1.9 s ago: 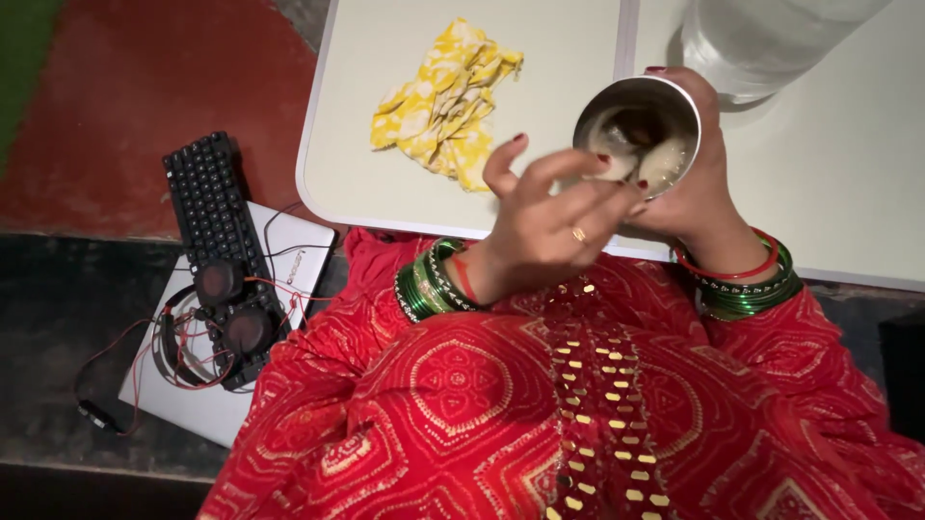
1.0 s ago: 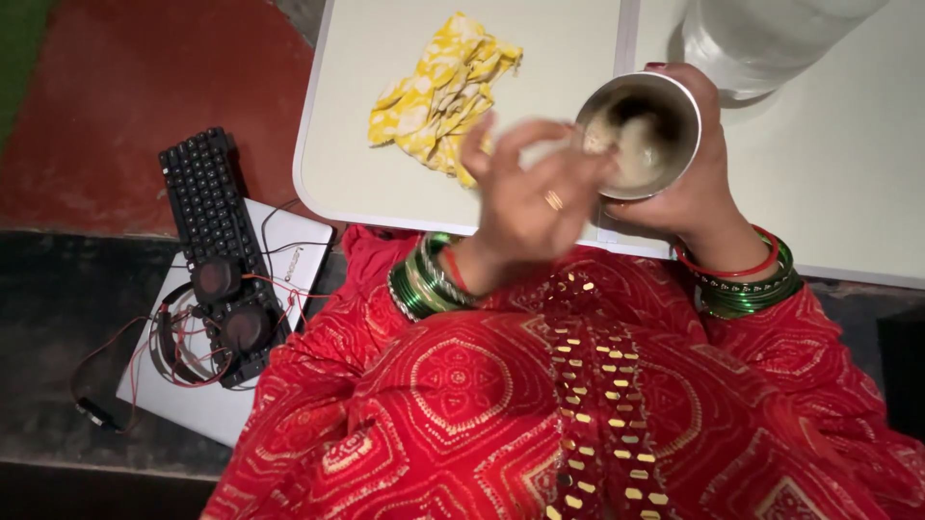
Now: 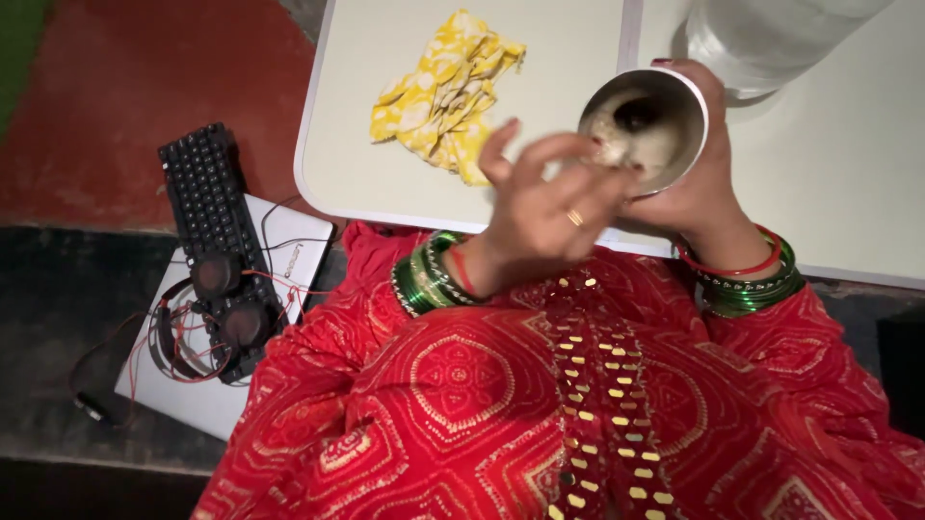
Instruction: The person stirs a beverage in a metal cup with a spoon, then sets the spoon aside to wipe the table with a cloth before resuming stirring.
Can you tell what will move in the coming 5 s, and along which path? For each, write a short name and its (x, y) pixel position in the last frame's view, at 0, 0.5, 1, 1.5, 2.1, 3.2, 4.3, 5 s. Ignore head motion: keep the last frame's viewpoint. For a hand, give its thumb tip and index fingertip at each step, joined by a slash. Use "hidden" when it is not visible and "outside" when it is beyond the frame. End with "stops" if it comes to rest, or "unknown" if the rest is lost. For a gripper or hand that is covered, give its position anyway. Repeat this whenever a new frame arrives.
metal spoon: (629, 156) (633, 160) (602, 139) (591, 157) (590, 130) (581, 154) (585, 161) (583, 177)
left hand: (621, 186)/(638, 172) (629, 195)/(635, 182) (593, 178)/(598, 156) (554, 155)/(556, 137) (573, 172)/(565, 161) (526, 151)/(537, 152) (560, 218)/(546, 195) (569, 222)/(559, 208)

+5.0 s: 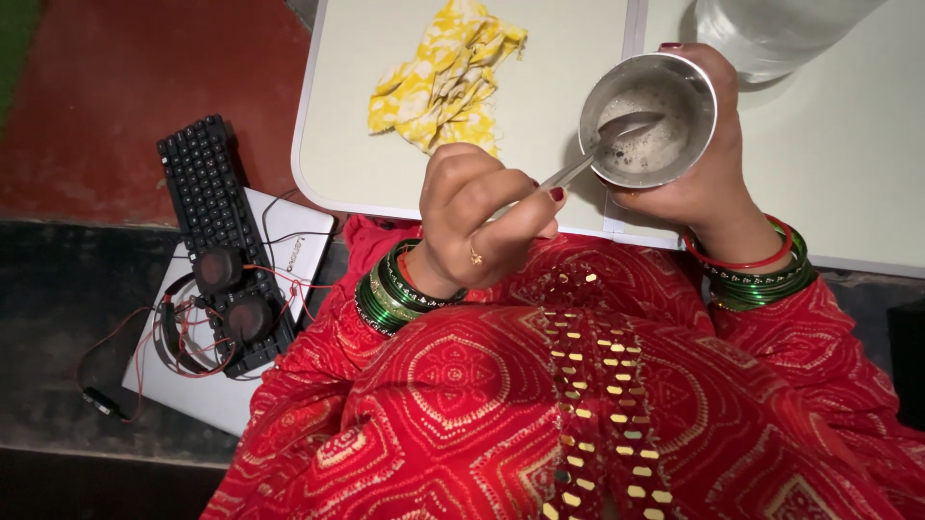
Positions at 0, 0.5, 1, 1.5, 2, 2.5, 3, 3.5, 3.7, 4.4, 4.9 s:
metal spoon: (578, 166) (582, 157) (598, 158) (602, 147) (605, 149) (613, 156) (617, 160) (602, 154) (614, 163) (605, 153) (595, 134)
left hand: (566, 212)/(554, 199) (580, 198)/(571, 183) (587, 206)/(578, 182) (591, 192)/(584, 172) (597, 191)/(594, 171) (606, 199)/(601, 177) (604, 194)/(598, 179) (600, 185)/(585, 177) (601, 193)/(591, 183) (594, 187)/(584, 170) (583, 167)/(579, 153)
right hand: (596, 174)/(668, 64) (594, 180)/(667, 66) (597, 181)/(669, 66) (592, 182)/(671, 64) (588, 191)/(665, 67) (588, 201)/(665, 64) (592, 190)/(666, 60) (592, 191)/(666, 68) (589, 194)/(666, 71) (593, 187)/(666, 64) (597, 189)/(660, 67)

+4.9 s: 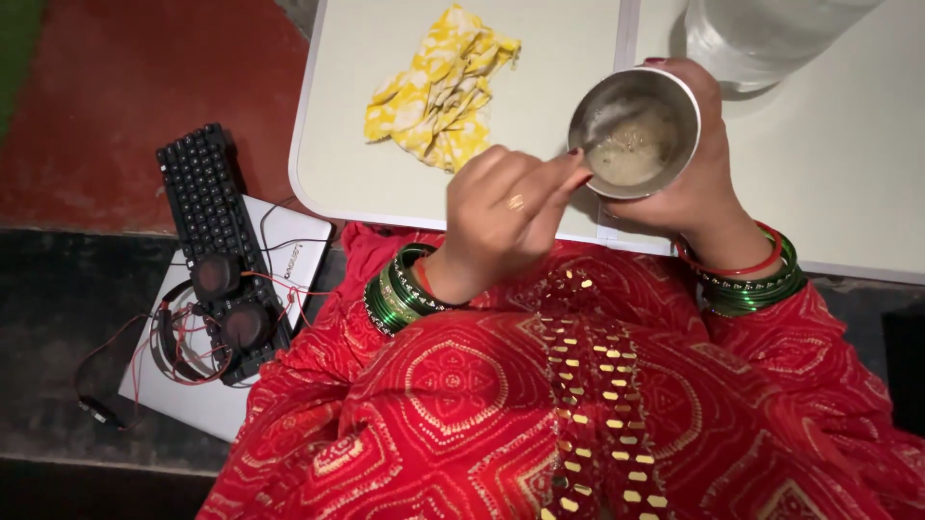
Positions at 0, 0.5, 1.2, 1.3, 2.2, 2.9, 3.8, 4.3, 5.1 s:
steel cup: (633, 136) (631, 139) (632, 132) (632, 134) (631, 135) (626, 139) (624, 135) (634, 130) (707, 106)
metal spoon: (591, 142) (595, 152) (591, 152) (602, 160) (588, 144) (583, 146) (621, 160) (591, 144) hidden
yellow floral cloth: (439, 90) (439, 90) (439, 90) (439, 90) (439, 90) (439, 90) (439, 90) (439, 90) (472, 125)
left hand: (580, 173)/(576, 160) (584, 182)/(580, 170) (581, 167)/(574, 153) (597, 192)/(593, 183) (569, 159)/(574, 143) (571, 166)/(582, 145) (589, 180)/(592, 167) (573, 153)/(575, 139) (465, 88)/(470, 75)
right hand: (594, 195)/(655, 76) (582, 194)/(651, 78) (590, 192)/(653, 77) (581, 195)/(652, 75) (595, 198)/(648, 80) (590, 193)/(649, 82) (587, 194)/(650, 77) (588, 188)/(652, 72) (659, 131)/(736, 62)

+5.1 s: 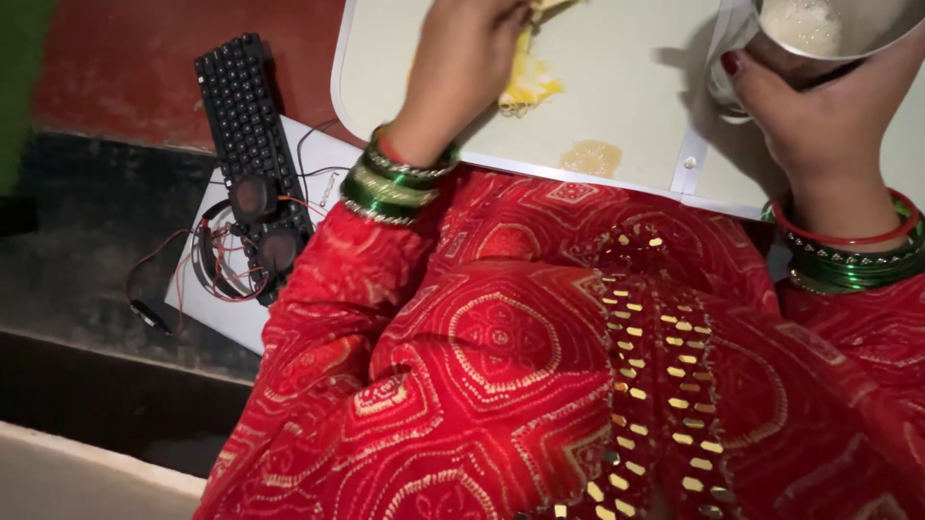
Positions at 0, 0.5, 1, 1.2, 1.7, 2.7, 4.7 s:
steel cup: (807, 43) (797, 42) (810, 43) (826, 41) (854, 34) (782, 21) outside
yellow floral cloth: (526, 61) (622, 138) (575, 88) (558, 98) (681, 108) hidden outside
left hand: (522, 16)/(529, 1) (622, 185)/(653, 181) (575, 124)/(602, 111) (561, 85)/(590, 61) (701, 180)/(695, 168) unknown
right hand: (742, 74)/outside (757, 68)/(784, 29) (757, 59)/(791, 24) (763, 69)/(791, 35) (768, 42)/(789, 42) (702, 107)/outside (863, 58)/outside

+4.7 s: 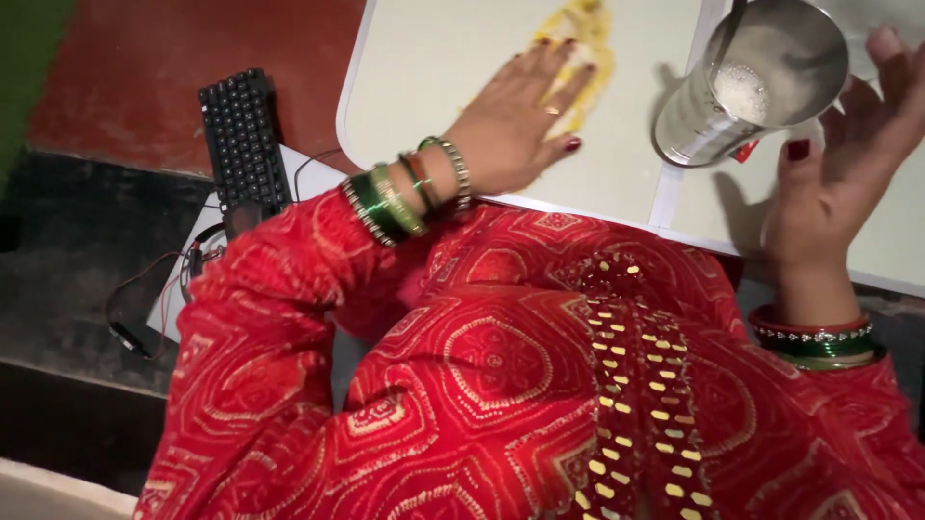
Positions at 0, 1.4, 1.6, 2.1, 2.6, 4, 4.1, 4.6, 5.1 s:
steel cup: (752, 84) (752, 84) (752, 84) (784, 86) (741, 123) (761, 109) stops
metal spoon: (727, 36) (727, 36) (727, 36) (727, 36) (727, 68) (728, 119) (733, 107) (736, 120) (736, 116)
yellow floral cloth: (571, 61) (401, 24) (406, 94) (541, 60) (522, 64) stops
left hand: (575, 134)/(584, 54) (390, 22)/outside (407, 135)/(431, 96) (592, 37)/outside (762, 93)/(795, 18) (726, 157)/(728, 123) (719, 148)/(726, 114) (720, 153)/(727, 127) (723, 151)/(730, 124)
right hand: (791, 152)/(907, 71) (698, 160)/(841, 47) (699, 151)/(845, 40) (714, 150)/(835, 69) (682, 171)/(790, 80) (694, 168)/(824, 77) (692, 167)/(822, 77) (691, 167)/(814, 82) (690, 163)/(832, 75)

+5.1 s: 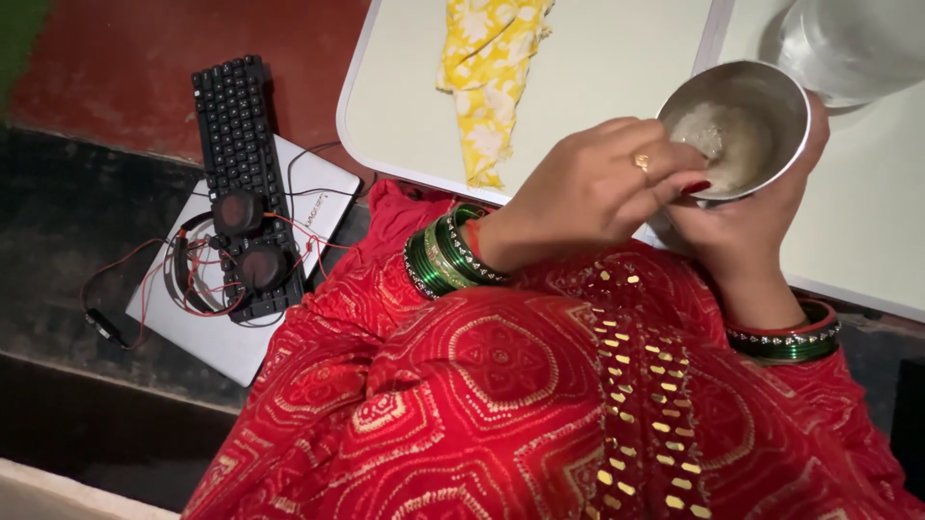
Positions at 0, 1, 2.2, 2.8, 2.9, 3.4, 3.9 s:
metal spoon: (704, 144) (712, 135) (690, 131) (702, 154) (701, 158) (704, 136) (710, 133)
right hand: (660, 180)/(800, 102) (669, 185)/(795, 105) (653, 187)/(774, 108) (657, 184)/(775, 107) (662, 189)/(775, 107) (658, 185)/(772, 107) (656, 181)/(779, 104)

